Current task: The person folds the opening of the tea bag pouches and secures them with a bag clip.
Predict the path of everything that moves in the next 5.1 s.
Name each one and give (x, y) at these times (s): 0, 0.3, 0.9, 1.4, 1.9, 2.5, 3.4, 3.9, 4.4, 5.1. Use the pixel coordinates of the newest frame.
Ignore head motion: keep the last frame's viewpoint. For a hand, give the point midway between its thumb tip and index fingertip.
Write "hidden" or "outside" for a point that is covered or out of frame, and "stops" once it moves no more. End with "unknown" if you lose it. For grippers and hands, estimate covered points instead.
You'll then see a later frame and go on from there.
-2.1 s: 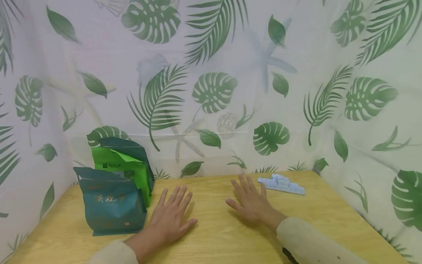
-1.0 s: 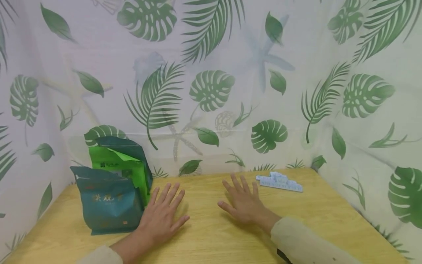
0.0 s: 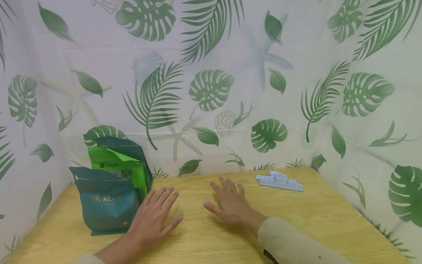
left hand: (189, 198) (185, 198) (177, 203) (170, 205) (162, 206) (150, 208) (135, 210) (122, 210) (110, 211) (114, 213)
right hand: (214, 187) (212, 187) (200, 191) (193, 193) (187, 198) (179, 200) (161, 208) (151, 214) (149, 219) (150, 220)

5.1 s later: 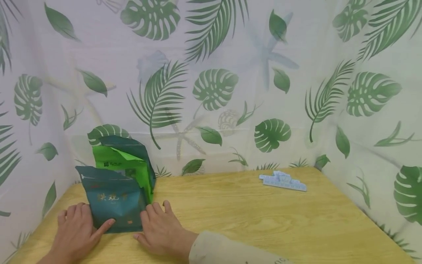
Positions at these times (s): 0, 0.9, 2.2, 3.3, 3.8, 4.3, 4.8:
dark teal tea pouch: (115, 201) (126, 200) (140, 200) (154, 197) (163, 195) (173, 193) (183, 192)
left hand: (118, 212) (128, 208) (141, 208) (154, 201) (161, 199) (170, 195) (179, 196)
right hand: (154, 219) (164, 217) (178, 212) (191, 208) (198, 206) (206, 203) (214, 201)

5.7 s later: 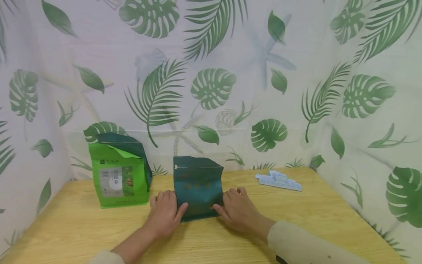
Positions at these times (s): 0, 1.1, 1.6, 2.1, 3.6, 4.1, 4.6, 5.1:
left hand: (191, 196) (193, 198) (194, 198) (193, 200) (193, 185) (193, 159) (204, 152) (207, 154)
right hand: (226, 201) (231, 197) (231, 197) (230, 197) (232, 185) (229, 166) stops

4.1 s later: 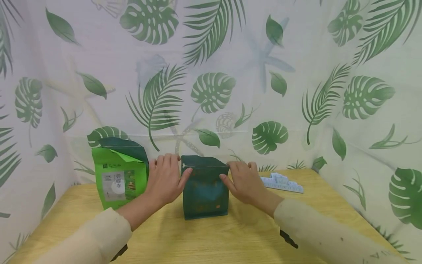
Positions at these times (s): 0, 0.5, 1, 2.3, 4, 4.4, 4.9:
left hand: (194, 161) (205, 154) (207, 157) (210, 157) (210, 163) stops
right hand: (230, 168) (227, 163) (228, 165) (231, 162) (279, 172) (282, 174) (282, 178)

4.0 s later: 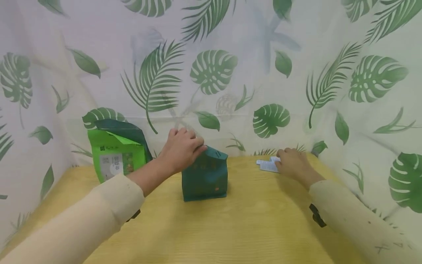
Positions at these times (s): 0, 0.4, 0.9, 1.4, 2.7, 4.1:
light blue bag clip: (276, 166) (277, 167) (278, 166) (274, 167) (246, 156) (220, 153)
right hand: (279, 158) (282, 160) (281, 164) (274, 160) (251, 150) (229, 148)

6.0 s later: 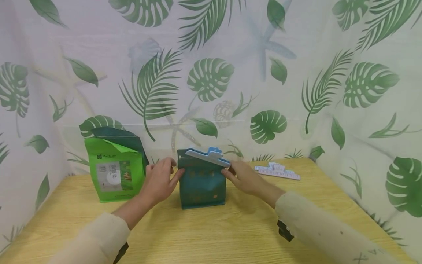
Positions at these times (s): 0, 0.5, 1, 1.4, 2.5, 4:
dark teal tea pouch: (202, 181) (201, 178) (201, 177) (202, 173) (202, 163) (201, 160)
light blue bag clip: (209, 157) (207, 156) (209, 155) (208, 151) (208, 143) (207, 140)
left hand: (189, 166) (190, 177) (191, 187) (192, 184) (188, 176) (190, 174)
right hand: (228, 168) (230, 176) (229, 183) (230, 183) (225, 175) (226, 172)

